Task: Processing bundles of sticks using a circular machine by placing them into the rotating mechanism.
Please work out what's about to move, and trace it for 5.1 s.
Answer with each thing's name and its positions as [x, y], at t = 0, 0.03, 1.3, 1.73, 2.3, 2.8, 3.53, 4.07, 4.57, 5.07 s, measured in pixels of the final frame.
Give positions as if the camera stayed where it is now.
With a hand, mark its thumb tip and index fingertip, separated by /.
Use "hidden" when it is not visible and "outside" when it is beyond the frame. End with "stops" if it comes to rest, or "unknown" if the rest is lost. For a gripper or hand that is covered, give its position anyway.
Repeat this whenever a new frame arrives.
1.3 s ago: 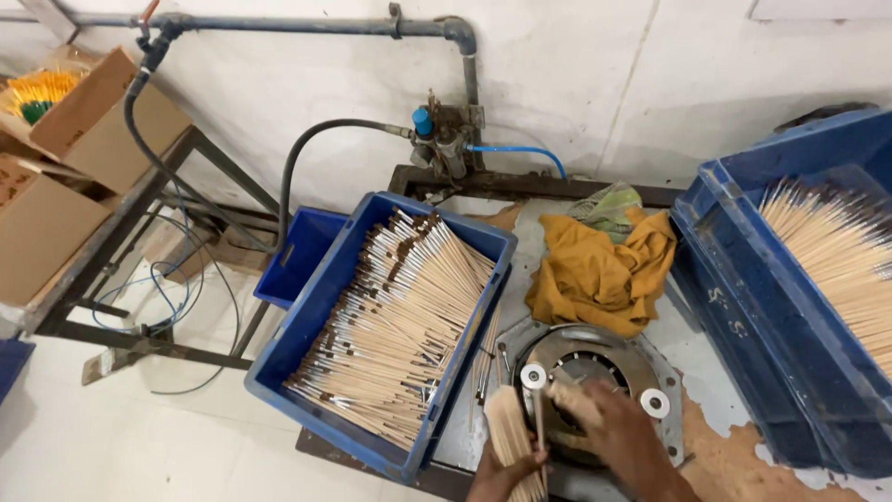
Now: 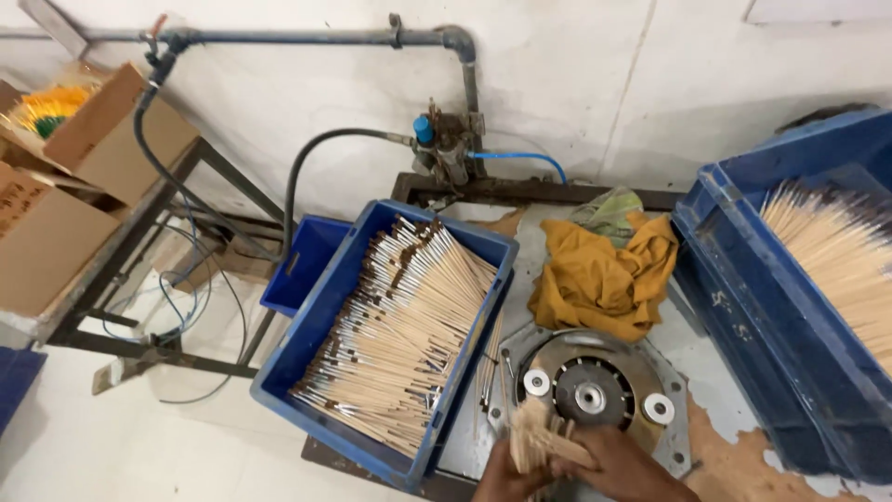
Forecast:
bundle of wooden brush sticks: [528, 441] [533, 443] [514, 448] [535, 442] [516, 447] [520, 450] [538, 468] [547, 468] [468, 399] [410, 348]
small bundle of wooden brush sticks: [578, 453] [582, 454] [606, 408] [607, 442] [610, 409] [623, 426] [621, 430] [622, 431] [633, 495] outside
left hand: [558, 471]/[553, 443] [556, 470]/[550, 440] [526, 453]/[525, 438] [556, 468]/[554, 440] [538, 458]/[530, 436] [539, 461]/[534, 443] [559, 461]/[555, 446] [573, 468]/[564, 450] unknown
right hand: [570, 454]/[569, 422] [576, 454]/[572, 425] [605, 416]/[599, 388] [591, 447]/[589, 419] [596, 415]/[594, 386] [614, 417]/[603, 385] [589, 415]/[590, 421] [587, 415]/[593, 415] outside [884, 318]/[876, 291]

